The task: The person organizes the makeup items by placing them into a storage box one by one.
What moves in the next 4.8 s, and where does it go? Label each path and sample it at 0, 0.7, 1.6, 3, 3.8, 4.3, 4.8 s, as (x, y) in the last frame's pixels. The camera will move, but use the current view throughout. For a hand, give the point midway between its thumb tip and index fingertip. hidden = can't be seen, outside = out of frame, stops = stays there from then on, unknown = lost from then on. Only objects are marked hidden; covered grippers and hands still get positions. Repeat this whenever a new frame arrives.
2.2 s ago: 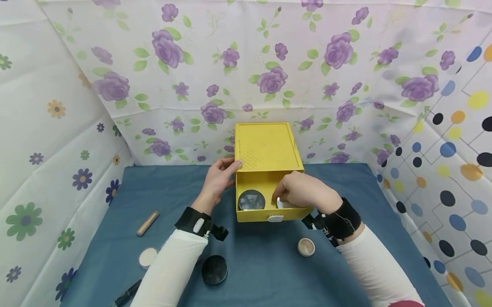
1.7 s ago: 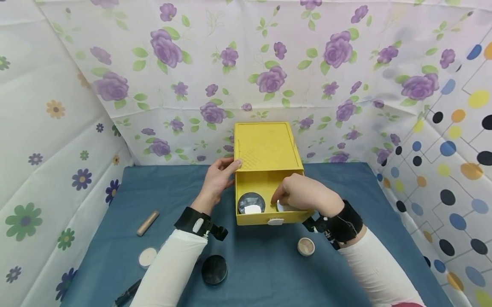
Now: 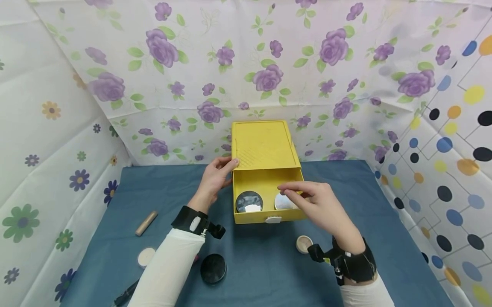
black-lidded round jar: (213, 269) (213, 269) (213, 269) (212, 269) (214, 272) (216, 273) (226, 265)
right hand: (279, 190) (271, 238) (241, 260) (204, 267) (205, 270) (209, 274) (219, 263)

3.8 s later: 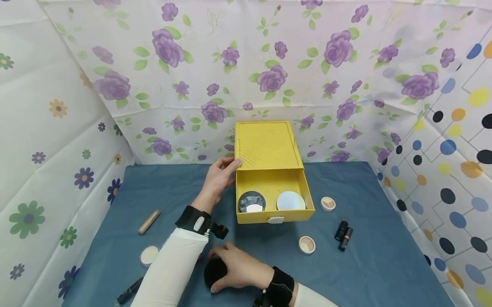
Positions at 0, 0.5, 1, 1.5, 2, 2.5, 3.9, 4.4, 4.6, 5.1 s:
black-lidded round jar: (217, 271) (218, 272) (229, 264) (248, 250) (276, 244) (312, 238) (328, 191) (303, 191) (293, 192) (283, 190)
right hand: (208, 269) (211, 273) (222, 262) (240, 247) (265, 242) (300, 231) (311, 184) (287, 186) (279, 188) (271, 188)

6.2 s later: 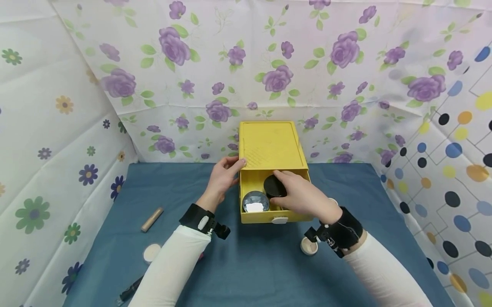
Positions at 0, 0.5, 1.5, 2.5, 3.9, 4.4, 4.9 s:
right hand: (265, 186) (263, 182) (270, 182) (323, 198) (270, 220) stops

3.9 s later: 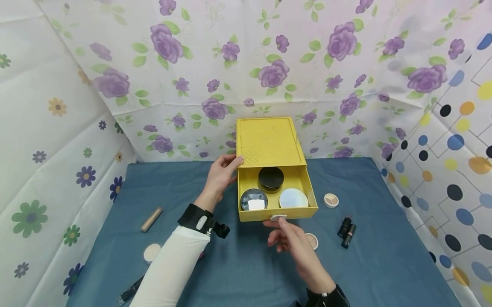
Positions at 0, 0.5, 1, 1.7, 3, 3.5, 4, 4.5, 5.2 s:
yellow drawer with white handle: (275, 195) (275, 196) (275, 194) (274, 189) (272, 177) stops
right hand: (268, 218) (269, 217) (268, 216) (267, 206) (264, 180) (264, 177) (264, 177) (264, 178) (265, 196)

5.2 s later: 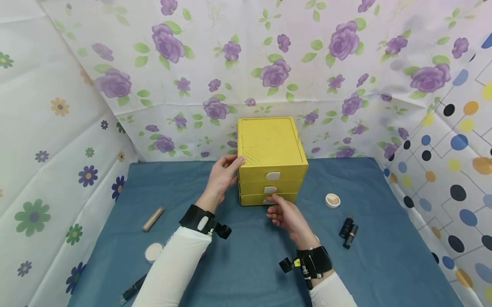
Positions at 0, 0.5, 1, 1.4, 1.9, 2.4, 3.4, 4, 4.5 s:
yellow drawer with white handle: (270, 188) (270, 188) (269, 189) (271, 192) (271, 194) (272, 198) (273, 203) stops
right hand: (267, 196) (264, 190) (264, 190) (264, 192) (266, 200) (267, 210) (268, 221) (269, 222) (266, 225)

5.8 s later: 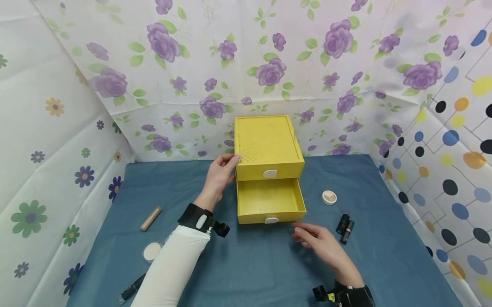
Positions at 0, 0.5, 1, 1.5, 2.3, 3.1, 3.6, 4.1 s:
right hand: (290, 223) (306, 217) (313, 214) (320, 209) (326, 200) (333, 194) (328, 193) (321, 191)

